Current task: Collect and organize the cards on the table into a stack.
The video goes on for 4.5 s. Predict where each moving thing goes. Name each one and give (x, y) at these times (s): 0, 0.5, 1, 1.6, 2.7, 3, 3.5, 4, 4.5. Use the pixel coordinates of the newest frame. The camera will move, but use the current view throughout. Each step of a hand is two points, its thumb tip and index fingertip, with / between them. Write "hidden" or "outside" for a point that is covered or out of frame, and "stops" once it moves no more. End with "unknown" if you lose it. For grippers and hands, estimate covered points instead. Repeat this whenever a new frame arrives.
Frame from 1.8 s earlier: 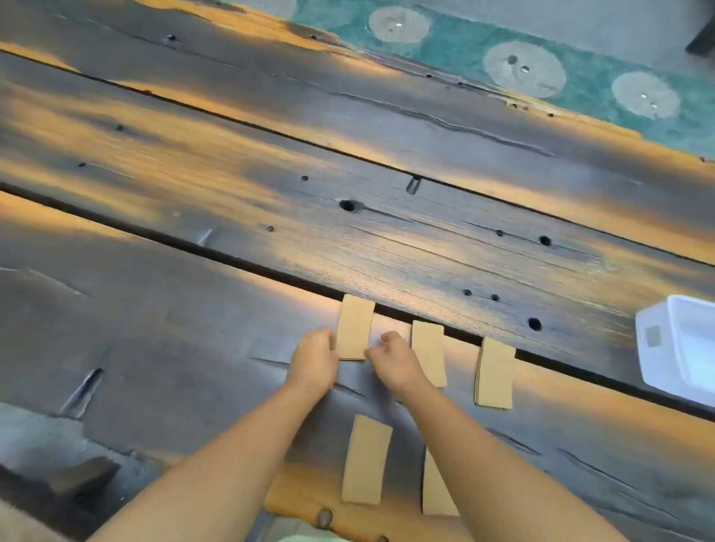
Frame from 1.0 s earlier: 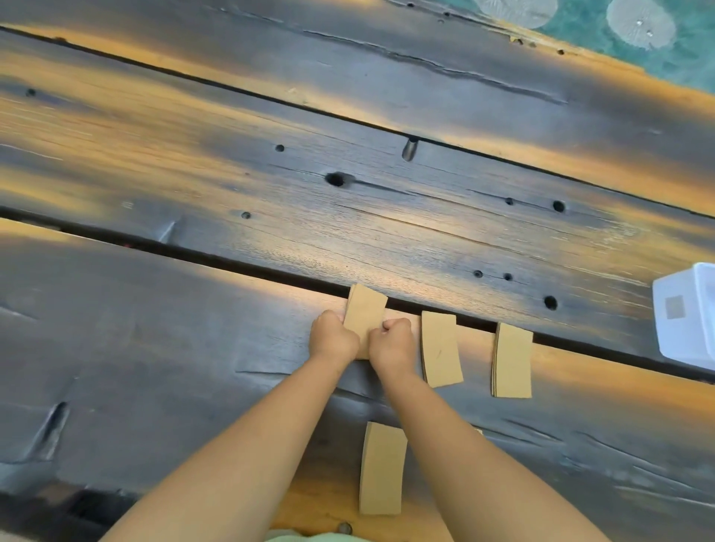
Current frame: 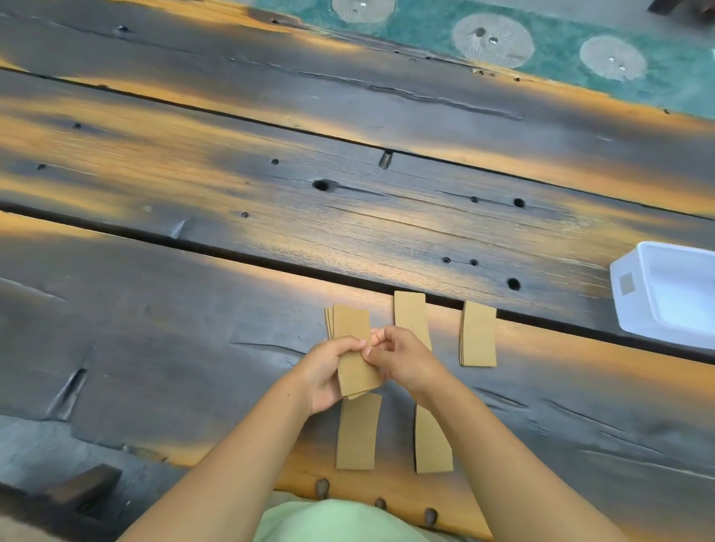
stack of brown cardboard cards: (353, 350) (334, 402) (321, 417) (329, 406) (381, 350) (383, 328) (384, 313) (379, 318) (408, 310)
small pile of brown cardboard cards: (359, 432) (359, 432) (357, 427) (363, 412) hidden hidden hidden hidden hidden
small pile of brown cardboard cards: (411, 318) (411, 318) (411, 318) (411, 318) (411, 318) (411, 323) (414, 326) (412, 334) (420, 313)
left hand: (367, 348)/(382, 343) (348, 415)/(356, 404) (333, 436)/(335, 432) (352, 418)/(351, 406) (400, 347)/(395, 341) (395, 335)/(398, 332) (392, 316)/(396, 310) (390, 324)/(392, 318) (422, 279)/(431, 297)
right hand: (361, 351)/(365, 350) (380, 404)/(377, 400) (374, 438)/(390, 432) (370, 419)/(367, 421) (391, 345)/(410, 347) (418, 330)/(421, 328) (422, 319)/(426, 321) (423, 326)/(422, 325) (429, 308)/(422, 299)

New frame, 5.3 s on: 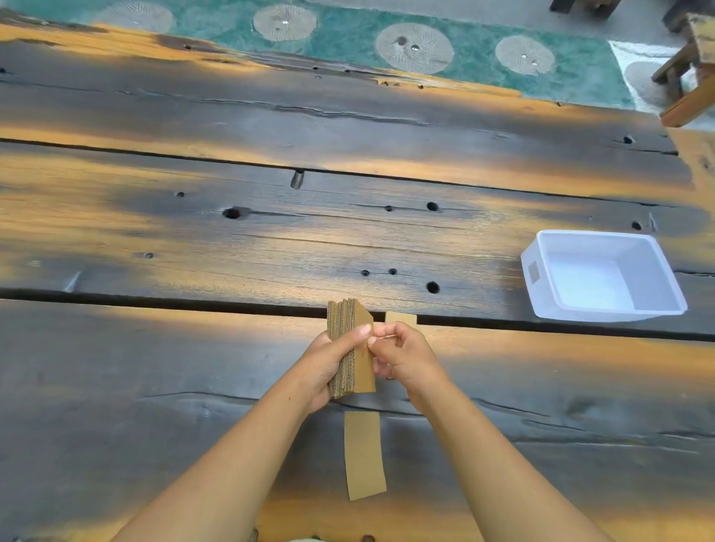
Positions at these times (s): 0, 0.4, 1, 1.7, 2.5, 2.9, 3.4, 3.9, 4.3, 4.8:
stack of brown cardboard cards: (350, 348) (364, 345) (369, 350) (342, 358) (320, 433) (320, 468) (321, 467) (321, 435) (339, 423) (412, 460)
small pile of brown cardboard cards: (401, 321) (403, 344) (397, 349) (376, 345) hidden hidden hidden hidden hidden hidden
small pile of brown cardboard cards: (364, 455) (364, 455) (364, 455) (364, 455) (364, 456) (366, 455) (363, 458) (372, 434) (365, 423) hidden
left hand: (376, 332)/(379, 337) (383, 336)/(374, 335) (389, 340)/(384, 339) (365, 341)/(367, 336) (346, 426)/(339, 417) (345, 457)/(337, 447) (348, 457)/(338, 442) (346, 431)/(339, 411) (356, 421)/(359, 405) (441, 482)/(450, 467)
right hand: (369, 341)/(372, 336) (411, 341)/(418, 334) (405, 343)/(408, 338) (384, 344)/(374, 339) (365, 417)/(370, 408) (385, 456)/(389, 460) (373, 450)/(372, 454) (383, 427)/(379, 430) (365, 410)/(368, 415) (432, 475)/(458, 373)

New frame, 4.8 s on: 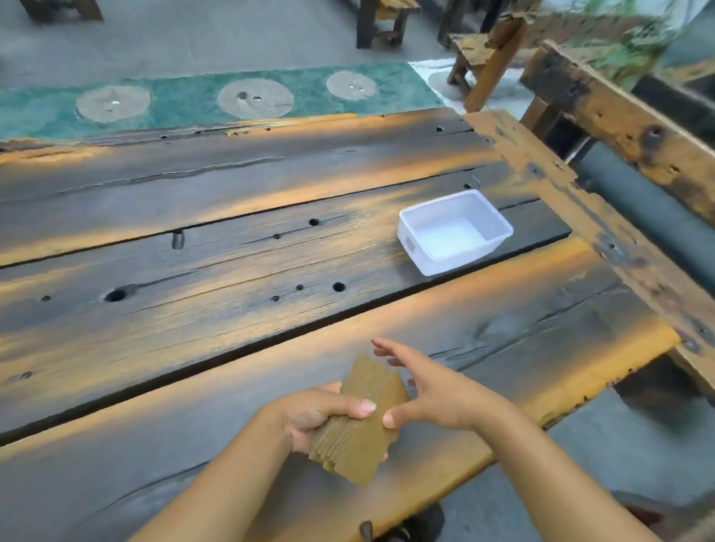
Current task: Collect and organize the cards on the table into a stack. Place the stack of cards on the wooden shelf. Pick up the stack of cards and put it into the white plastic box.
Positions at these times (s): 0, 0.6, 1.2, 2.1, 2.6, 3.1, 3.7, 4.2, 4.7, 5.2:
stack of brown cardboard cards: (360, 419) outside outside hidden hidden hidden hidden hidden hidden hidden
left hand: (382, 417)/(393, 412) outside outside unknown
right hand: (379, 421)/(372, 336) outside outside unknown

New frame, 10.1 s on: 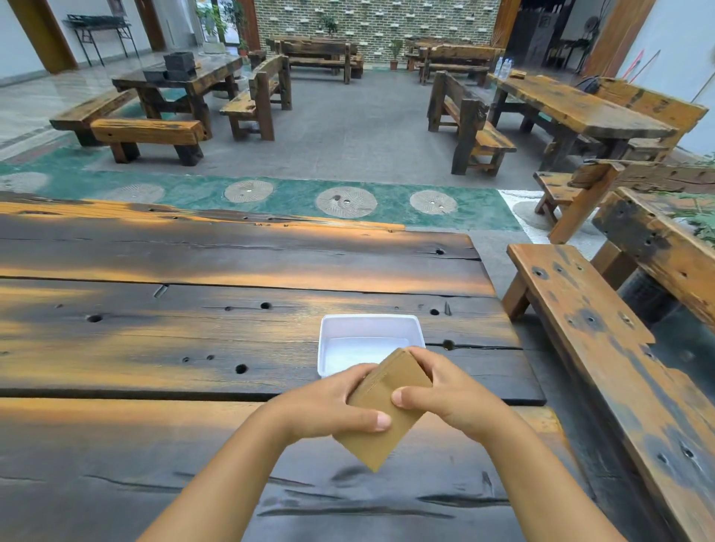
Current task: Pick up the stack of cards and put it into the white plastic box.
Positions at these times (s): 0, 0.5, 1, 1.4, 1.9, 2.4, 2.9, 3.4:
stack of brown cardboard cards: (383, 409) (394, 370) (381, 392) (374, 370) (375, 341) (372, 341) stops
left hand: (387, 418)/(390, 374) (402, 375)/(392, 354) (385, 399)/(386, 366) (374, 374)/(356, 333) (367, 336)/(364, 336) (357, 341)/(355, 337) (357, 337)/(360, 327) (356, 332)/(359, 337)
right hand: (394, 395)/(387, 372) (389, 348)/(385, 340) (399, 382)/(392, 338) (390, 366)/(387, 355) (386, 338)/(388, 335) (382, 340)/(387, 337) (382, 341)/(381, 338) (381, 334)/(391, 334)

